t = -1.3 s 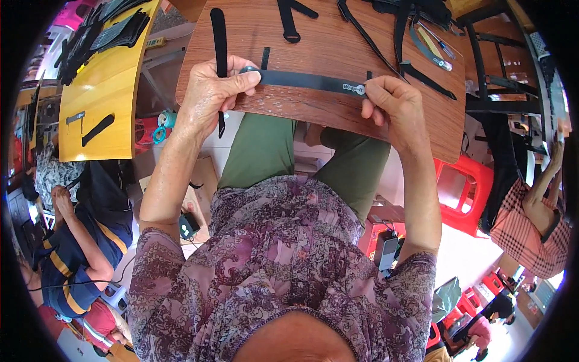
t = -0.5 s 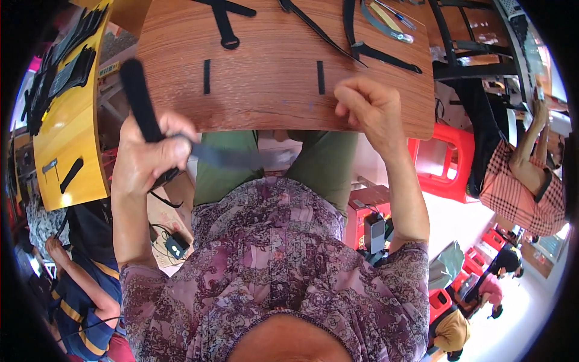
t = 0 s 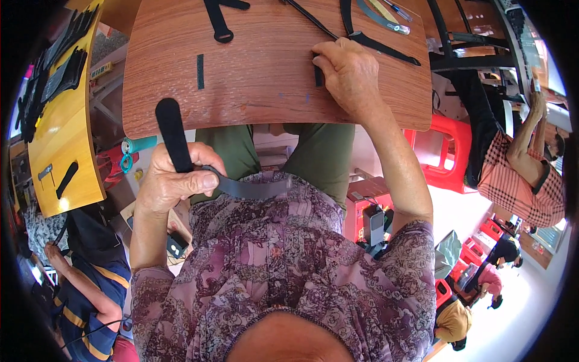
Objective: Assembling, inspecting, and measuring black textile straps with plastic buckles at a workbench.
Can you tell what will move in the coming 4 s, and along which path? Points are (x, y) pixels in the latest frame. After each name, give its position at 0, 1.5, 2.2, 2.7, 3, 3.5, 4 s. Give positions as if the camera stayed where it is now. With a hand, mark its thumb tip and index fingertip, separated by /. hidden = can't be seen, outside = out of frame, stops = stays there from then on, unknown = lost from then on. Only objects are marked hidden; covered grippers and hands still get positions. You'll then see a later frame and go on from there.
black hook-and-loop strap with logo: (251, 190) (279, 176) (252, 153) (235, 139) stops
black hook-and-loop strap with logo: (181, 161) (223, 153) (284, 150) (307, 155) (310, 158) (304, 158) (303, 166)
short black tape strip: (318, 72) (316, 72) (318, 68) (322, 70) (332, 82) (305, 62) (306, 54)
left hand: (217, 181)/(218, 171) (253, 167)/(256, 161) (298, 155)/(300, 142) (295, 145)/(293, 143) (295, 146)/(293, 146) (292, 146)/(287, 144) (294, 154)/(293, 147)
right hand: (319, 57)/(319, 48) (320, 52)/(322, 51) (325, 67)/(327, 64) (334, 83)/(334, 82) (346, 91)/(348, 87) (317, 57)/(316, 59) (315, 51)/(315, 52)

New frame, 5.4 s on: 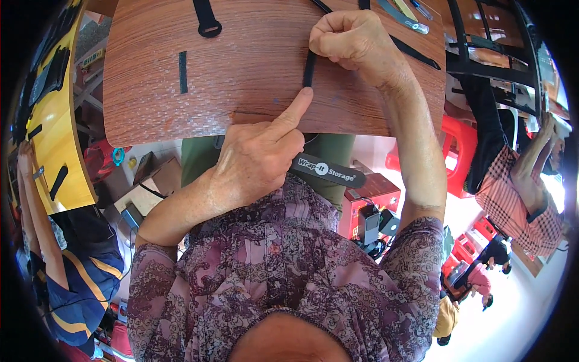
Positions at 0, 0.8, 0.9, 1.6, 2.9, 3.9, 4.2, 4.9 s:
black hook-and-loop strap with logo: (219, 143) hidden hidden hidden hidden (261, 163) (245, 136) (235, 89)
black hook-and-loop strap with logo: (297, 162) (298, 160) (297, 160) (296, 162) (310, 164) (167, 156) (140, 142) (121, 96)
left hand: (287, 149)/(280, 148) (288, 147)/(279, 148) (288, 147)/(279, 148) (285, 148)/(281, 148) (292, 150)/(285, 144) (214, 157)/(215, 145) (177, 131)/(179, 126) (158, 86)/(163, 74)
right hand: (316, 48)/(318, 49) (314, 51)/(317, 53) (314, 51)/(316, 53) (312, 51)/(315, 54) (309, 44)/(318, 41) (276, 185)/(267, 158) (310, 146)/(305, 135) (321, 78)/(313, 68)

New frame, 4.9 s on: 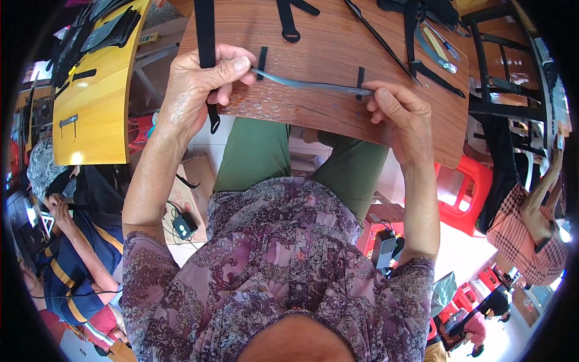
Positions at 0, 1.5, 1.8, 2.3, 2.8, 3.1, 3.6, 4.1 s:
black hook-and-loop strap with logo: (309, 86) (309, 65) (309, 67) (310, 67) (310, 69) (310, 69) (309, 69) (305, 69)
black hook-and-loop strap with logo: (207, 60) (238, 36) (238, 37) (239, 37) (233, 40) stops
left hand: (247, 63)/(249, 57) (253, 52)/(249, 58) (252, 55)/(249, 62) (254, 54)/(247, 61) (249, 57)/(244, 63) (248, 56)/(245, 64) (249, 59)/(246, 67) (248, 59)/(243, 69)
right hand: (375, 94)/(369, 86) (374, 77)/(373, 83) stops

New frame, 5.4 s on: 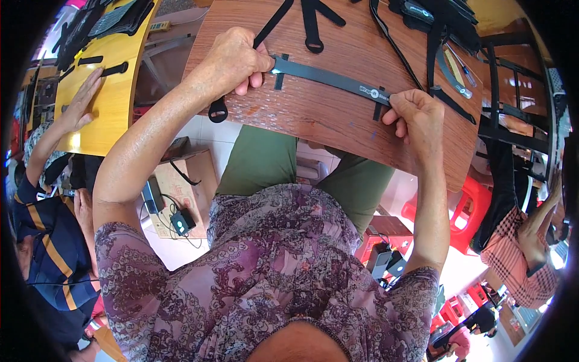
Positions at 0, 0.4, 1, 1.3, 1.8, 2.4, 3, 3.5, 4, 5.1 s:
black hook-and-loop strap with logo: (329, 78) (330, 78) (330, 79) (329, 79) (329, 78) (328, 77) (336, 81) stops
black hook-and-loop strap with logo: (258, 42) (259, 43) (261, 44) (258, 42) (259, 43) (260, 46) (281, 95) (273, 99) (267, 90) (266, 102)
left hand: (269, 60)/(261, 70) (270, 61)/(263, 72) (270, 63)/(262, 71) (269, 62)/(262, 61) (271, 66)/(265, 64) (273, 68)/(267, 63) (271, 83)/(278, 74) (269, 88)/(280, 76) (267, 83)/(273, 73) (265, 91)/(272, 80)

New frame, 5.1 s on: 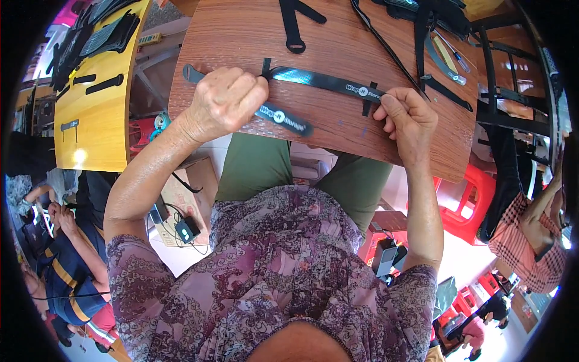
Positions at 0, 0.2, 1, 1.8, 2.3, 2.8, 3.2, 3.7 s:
black hook-and-loop strap with logo: (322, 81) (321, 78) (318, 77) (318, 75) (324, 71) (320, 70) stops
black hook-and-loop strap with logo: (253, 108) (253, 111) (237, 50) (244, 41) stops
left hand: (251, 97)/(256, 86) (253, 107)/(261, 96) (254, 64)/(250, 61) (256, 58)/(250, 63) (258, 56)/(253, 61) (256, 54)/(251, 58) (254, 55)/(247, 63) (253, 55)/(245, 64)
right hand: (386, 97)/(382, 98) (386, 97)/(382, 98) (388, 92)/(383, 95) (389, 89)/(386, 94) (398, 88)/(394, 93) (393, 84)/(390, 89) stops

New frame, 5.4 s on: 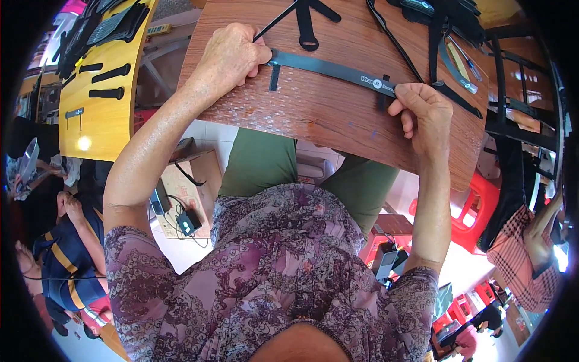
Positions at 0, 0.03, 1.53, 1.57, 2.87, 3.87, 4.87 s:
black hook-and-loop strap with logo: (331, 70) (331, 70) (329, 72) (329, 71) (331, 73) (338, 54) (281, 59)
black hook-and-loop strap with logo: (257, 37) (257, 38) (263, 79) (261, 80) (350, 126) (349, 125) (351, 78)
left hand: (265, 53)/(256, 60) (264, 53)/(256, 60) (258, 75)/(283, 53) (256, 75)/(281, 53) (368, 123)/(366, 119) (363, 124)/(374, 107) (362, 76)/(369, 59)
right hand: (400, 86)/(398, 90) (400, 86)/(398, 91) (401, 91)/(398, 96) (399, 90)/(396, 94) (394, 86)/(393, 93) (403, 53)/(406, 57) (400, 64)/(390, 81)

